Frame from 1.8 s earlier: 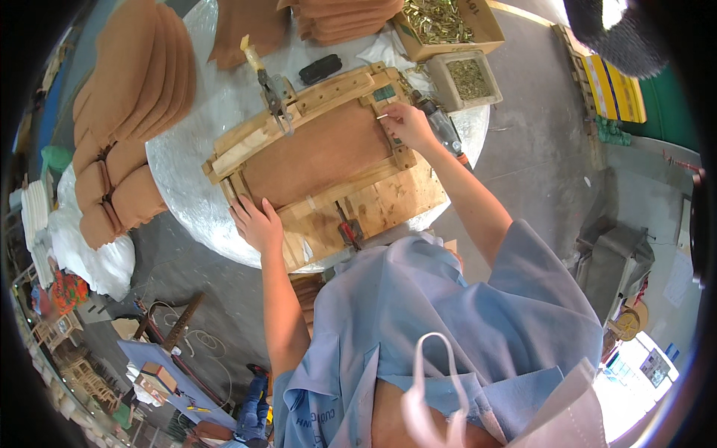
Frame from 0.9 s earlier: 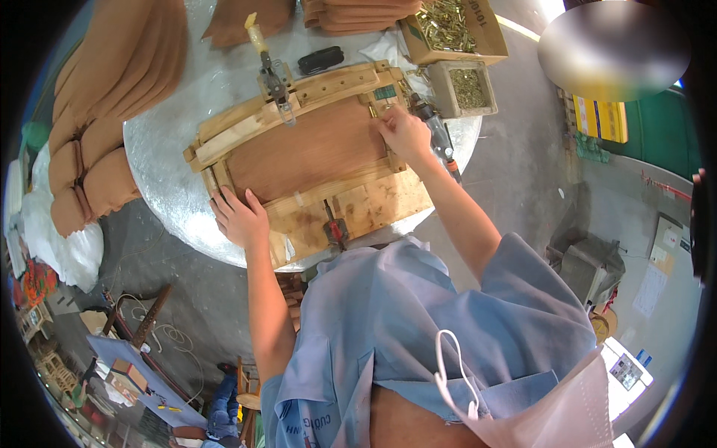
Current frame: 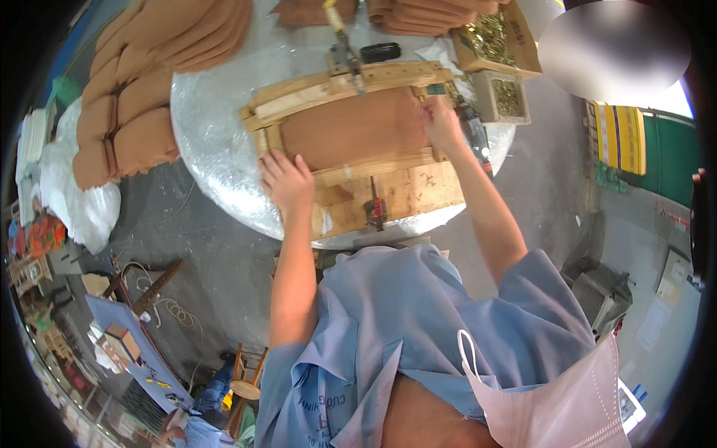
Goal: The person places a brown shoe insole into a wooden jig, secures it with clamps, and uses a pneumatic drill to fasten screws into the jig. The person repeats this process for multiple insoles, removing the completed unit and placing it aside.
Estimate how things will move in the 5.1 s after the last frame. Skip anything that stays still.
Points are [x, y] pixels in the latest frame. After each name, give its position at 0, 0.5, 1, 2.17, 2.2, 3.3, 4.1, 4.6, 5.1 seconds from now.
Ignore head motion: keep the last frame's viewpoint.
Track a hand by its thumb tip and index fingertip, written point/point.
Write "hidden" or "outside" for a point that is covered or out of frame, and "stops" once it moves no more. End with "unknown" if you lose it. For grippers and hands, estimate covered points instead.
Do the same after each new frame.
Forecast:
grey pneumatic screwdriver: [475, 134] [475, 134] [475, 134] [474, 144] [471, 143] [509, 176] [492, 225] [491, 220] [483, 208]
small brass bracket: [419, 102] [291, 131] [295, 129] hidden hidden hidden hidden hidden hidden
left hand: [298, 158]/[272, 150] [311, 164]/[288, 149] [329, 169]/[298, 145] [298, 175]/[278, 155] [297, 178]/[277, 158] [488, 142]/[493, 156] [421, 218]/[415, 220] [417, 201]/[413, 204] [405, 188]/[404, 194]
right hand: [417, 110]/[419, 110] [291, 128]/[298, 127] [298, 137]/[302, 135] [454, 129]/[470, 116] [452, 128]/[467, 114] [475, 213]/[484, 204] [474, 212]/[489, 202] [479, 208]/[492, 199] [472, 197]/[483, 188]

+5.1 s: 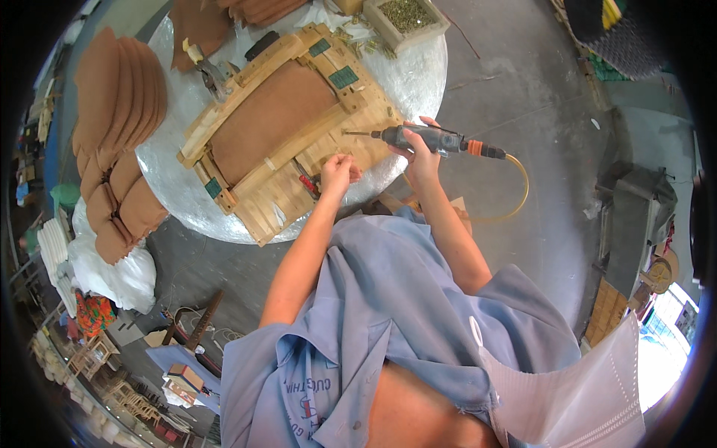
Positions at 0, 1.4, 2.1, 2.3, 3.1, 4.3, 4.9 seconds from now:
grey pneumatic screwdriver: [430, 139] [435, 148] [436, 157] [434, 160] [421, 142] stops
left hand: [348, 153]/[352, 159] [280, 159]/[287, 182] [322, 145]/[333, 164] [336, 144]/[344, 164] [271, 168]/[286, 158] [298, 149]/[308, 135] [305, 150]/[313, 142]
right hand: [407, 132]/[422, 118] [412, 144]/[427, 125] [415, 154]/[427, 131] [412, 160]/[422, 133] [395, 143]/[408, 122] [387, 138]/[404, 114] [389, 134]/[406, 114]

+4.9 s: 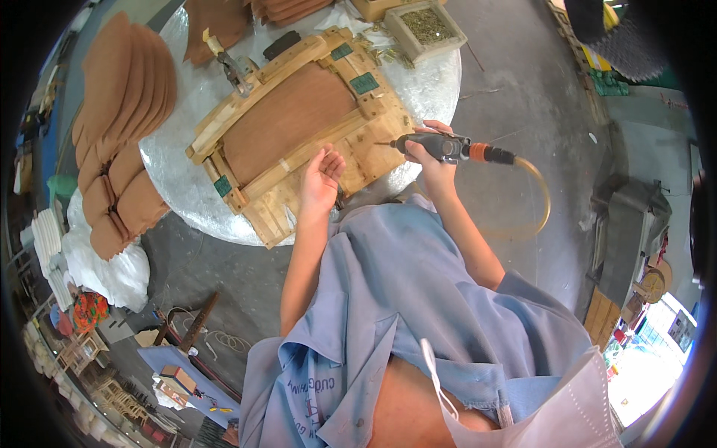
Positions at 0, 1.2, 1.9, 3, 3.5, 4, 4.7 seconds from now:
grey pneumatic screwdriver: [438, 147] [455, 157] [454, 158] [455, 158] [451, 143] [430, 65] [391, 48]
left hand: [320, 153]/[328, 146] [325, 143]/[350, 140] [341, 145]/[350, 147] [339, 147]/[345, 143] [337, 128]/[342, 123] [328, 88]/[328, 87] [337, 98]/[339, 79]
right hand: [409, 143]/[425, 123] [427, 152]/[441, 128] [429, 154]/[441, 129] [432, 152]/[445, 129] [429, 136]/[445, 113] [392, 63]/[416, 42] [353, 57]/[368, 30]

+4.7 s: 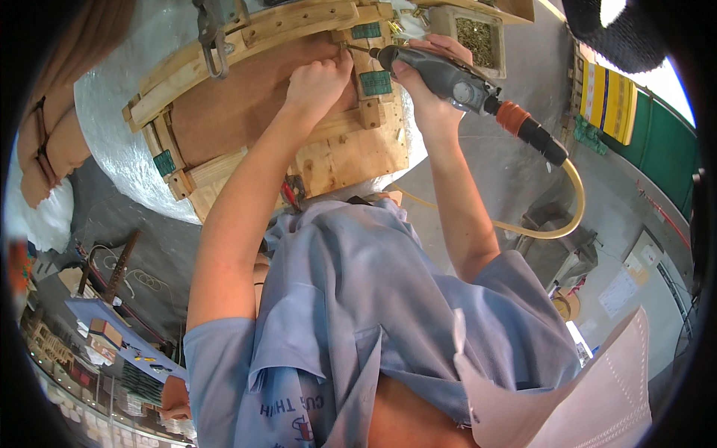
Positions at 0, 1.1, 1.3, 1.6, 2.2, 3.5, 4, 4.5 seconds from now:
grey pneumatic screwdriver: [448, 82] [433, 32] [486, 115] [484, 195] [476, 232] [469, 195] [453, 75] [422, 72]
left hand: [331, 77]/[343, 54] [348, 72]/[350, 59] [308, 88]/[326, 76] [295, 102]/[334, 93] [318, 120]/[350, 114] [327, 105]/[339, 114] [350, 83]/[344, 97] [351, 82]/[345, 97]
right hand: [393, 66]/[432, 39] [372, 40]/[399, 7] [424, 99]/[467, 60] [439, 186]/[481, 139] [437, 222]/[478, 184] [434, 180]/[471, 147] [399, 61]/[436, 34] [368, 65]/[401, 30]

